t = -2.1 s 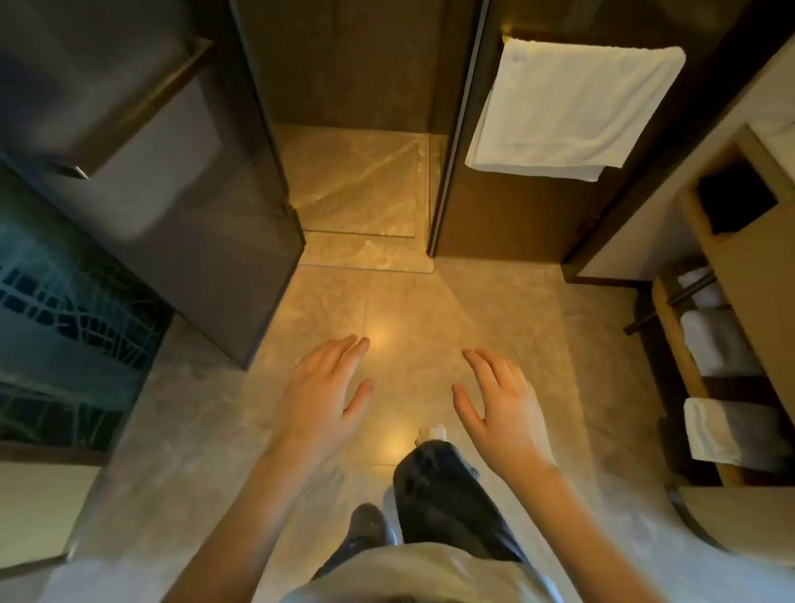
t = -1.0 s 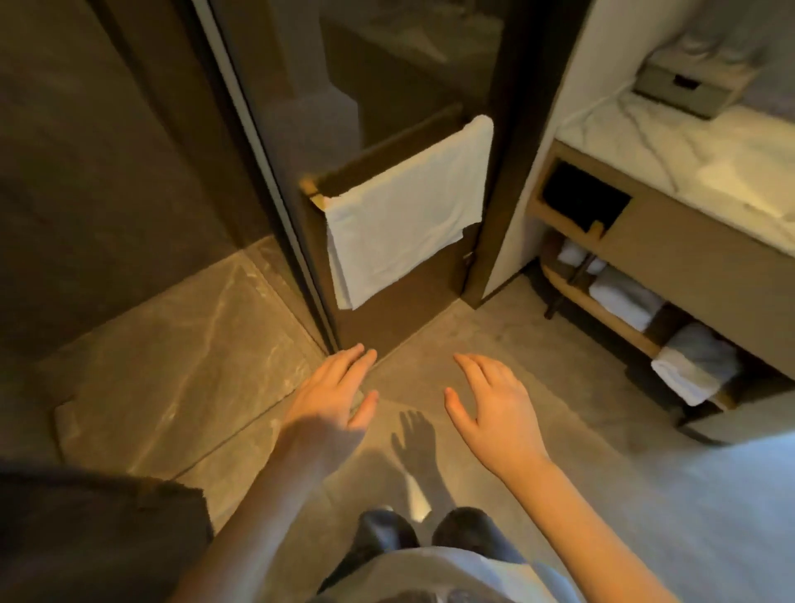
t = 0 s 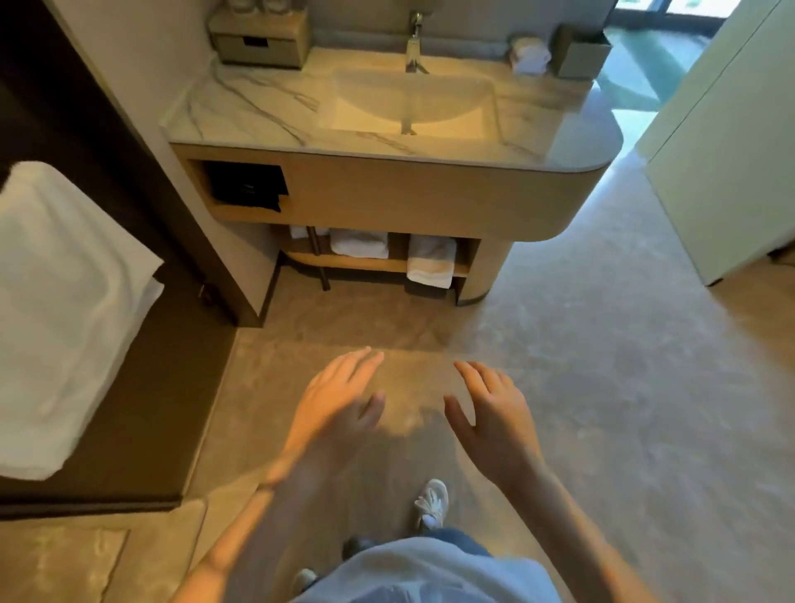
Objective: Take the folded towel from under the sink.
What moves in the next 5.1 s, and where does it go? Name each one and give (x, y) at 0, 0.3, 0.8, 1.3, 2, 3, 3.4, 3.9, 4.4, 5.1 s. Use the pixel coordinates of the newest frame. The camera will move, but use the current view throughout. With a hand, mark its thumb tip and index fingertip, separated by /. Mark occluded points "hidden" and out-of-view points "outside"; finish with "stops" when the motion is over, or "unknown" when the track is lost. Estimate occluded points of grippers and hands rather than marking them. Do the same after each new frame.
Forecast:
white towel: (431, 261) (431, 261) (431, 261) (431, 261) (431, 261) (428, 260) (426, 275) (428, 274) (427, 284) (442, 262)
left hand: (380, 390)/(377, 353) (432, 325)/(426, 295) (416, 260)/(418, 242) (415, 239)/(418, 223) (415, 300)/(419, 290) (419, 267)/(418, 259) (420, 287)/(417, 271) (421, 277)/(418, 266) (418, 289)/(416, 277) (430, 275)/(428, 259)
right hand: (449, 396)/(459, 370) (491, 323)/(495, 303) (456, 245)/(462, 235) (440, 231)/(446, 224) (431, 302)/(435, 296) (436, 270)/(440, 263) (435, 285)/(438, 277) (439, 278)/(439, 273) (435, 288)/(437, 276) (453, 276)/(459, 257)

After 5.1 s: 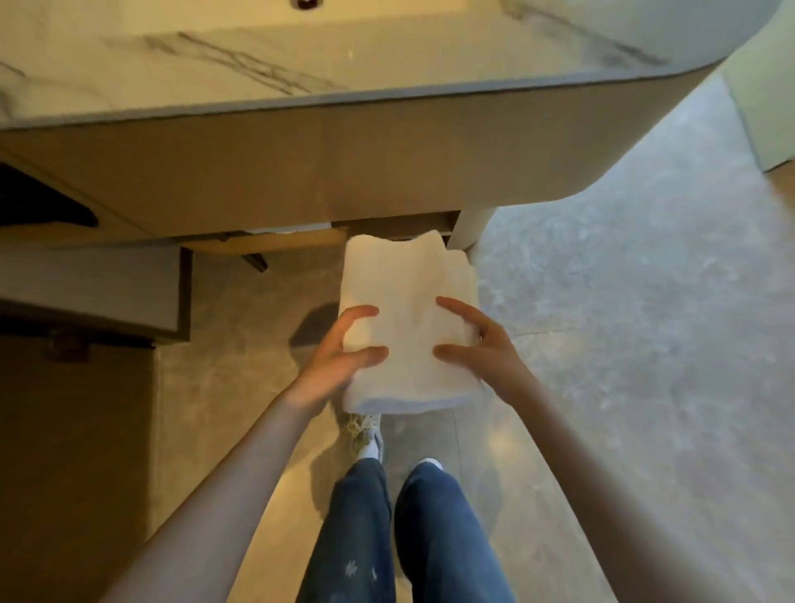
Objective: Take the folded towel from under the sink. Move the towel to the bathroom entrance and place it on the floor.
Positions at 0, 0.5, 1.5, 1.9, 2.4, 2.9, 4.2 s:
left hand: (388, 351)/(381, 313) (615, 295)/outside unknown

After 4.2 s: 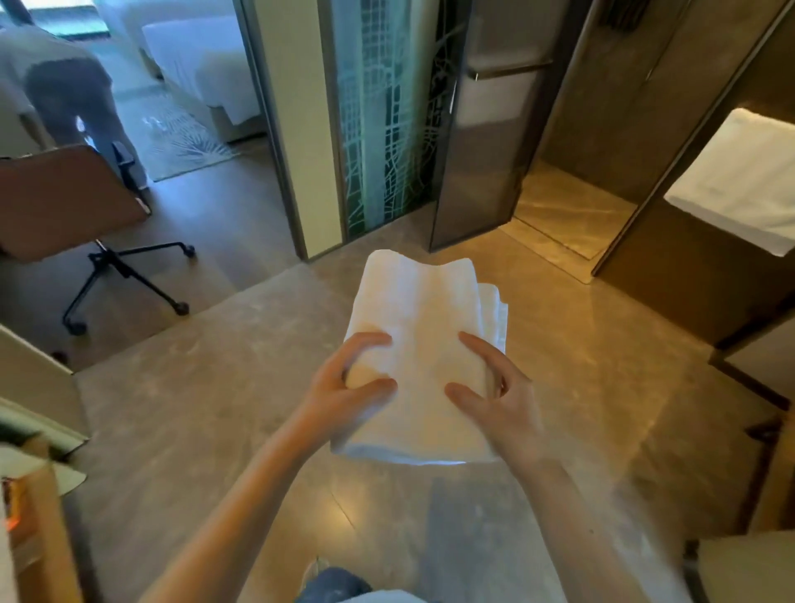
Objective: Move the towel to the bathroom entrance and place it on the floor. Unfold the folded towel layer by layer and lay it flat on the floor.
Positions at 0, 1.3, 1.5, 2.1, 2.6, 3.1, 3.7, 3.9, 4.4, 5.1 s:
white towel: (421, 358) (439, 149) (447, 135) (508, 105) (587, 103) (592, 112) (576, 183) (559, 221) (536, 269) (535, 272)
left hand: (393, 384)/(394, 343) (421, 158)/(427, 139) (431, 143)/(438, 127) (493, 112)/(502, 98) (570, 109)/(578, 96) (577, 118)/(584, 107) (564, 186)/(568, 180) (551, 221)/(555, 216) (527, 269)/(532, 265) (536, 268)/(539, 261)
right hand: (448, 389)/(463, 337) (448, 167)/(462, 144) (454, 153)/(468, 130) (512, 117)/(528, 98) (592, 112)/(606, 97) (596, 121)/(607, 111) (578, 188)/(585, 183) (562, 227)/(568, 223) (539, 275)/(546, 270) (540, 269)/(548, 265)

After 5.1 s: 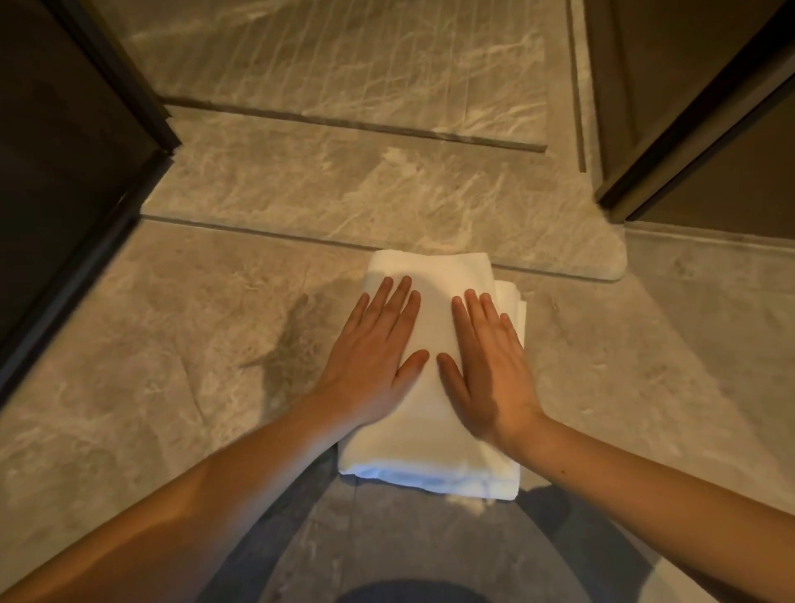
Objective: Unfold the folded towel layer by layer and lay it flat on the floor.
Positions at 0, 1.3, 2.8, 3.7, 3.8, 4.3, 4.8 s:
white towel: (432, 373) (442, 372) (440, 380) (382, 381) (362, 367) (364, 368) (355, 371)
left hand: (423, 348)/(412, 292) (486, 393)/(504, 352) (490, 340)/(504, 317) (228, 298)/(241, 258) (219, 284)/(230, 244) (345, 355)/(356, 314) (337, 367)/(342, 321)
right hand: (443, 350)/(461, 298) (521, 414)/(530, 343) (484, 422)/(483, 364) (283, 356)/(273, 318) (326, 352)/(319, 308) (383, 372)/(391, 315) (379, 378)/(374, 318)

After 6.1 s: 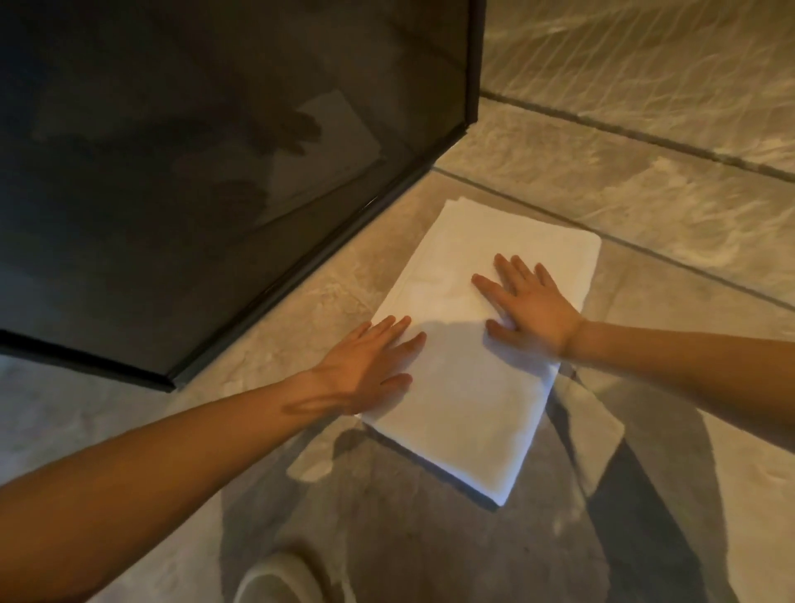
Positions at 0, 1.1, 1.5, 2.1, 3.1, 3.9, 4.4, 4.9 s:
white towel: (478, 338) (457, 319) (454, 320) (450, 318) (436, 321) (441, 317) (550, 343) (566, 363)
left hand: (412, 373)/(422, 328) (407, 343)/(422, 303) (380, 344)/(384, 310) (350, 363)/(350, 327) (344, 352)/(386, 319) (418, 313)/(470, 301) (577, 385)/(669, 387) (669, 483)/(750, 491)
right hand: (484, 323)/(476, 271) (446, 310)/(464, 274) (414, 310)/(419, 276) (415, 313)/(418, 279) (368, 266)/(390, 280) (532, 279)/(508, 216) (737, 328)/(739, 254) (791, 426)/(794, 358)

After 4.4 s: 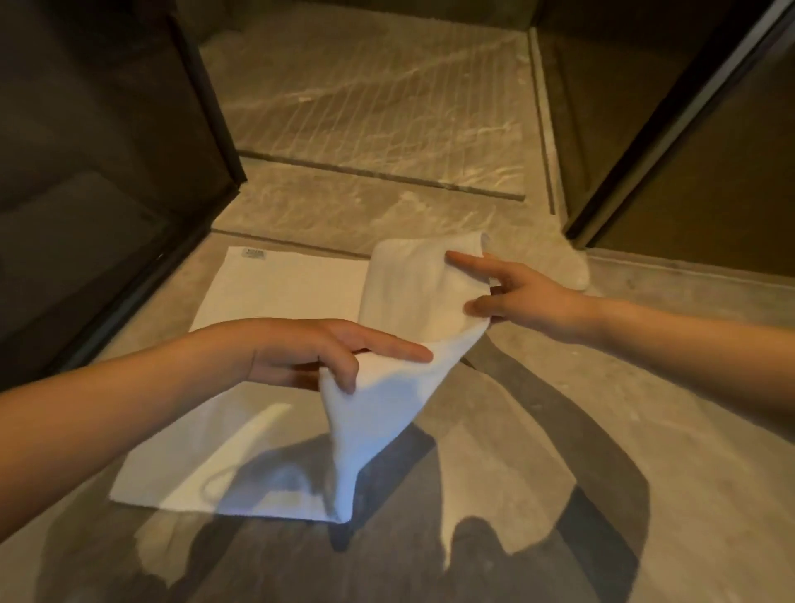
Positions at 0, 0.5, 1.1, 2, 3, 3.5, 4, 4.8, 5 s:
white towel: (333, 367) (367, 377) (368, 383) (388, 388) (389, 388) (376, 393) (328, 440) (298, 451) (290, 450)
left hand: (352, 397)/(423, 369) (466, 445)/(516, 424) (523, 432)/(537, 414) (426, 366)/(433, 334) (411, 366)/(423, 333) (360, 380)/(367, 344) (321, 420)/(298, 383) (311, 397)/(331, 360) (309, 399)/(327, 360)
right hand: (461, 306)/(448, 253) (529, 364)/(516, 315) (526, 334)/(528, 320) (494, 357)/(503, 322) (456, 371)/(469, 331) (442, 387)/(443, 344) (374, 362)/(344, 325) (364, 433)/(344, 388) (327, 431)/(352, 386)

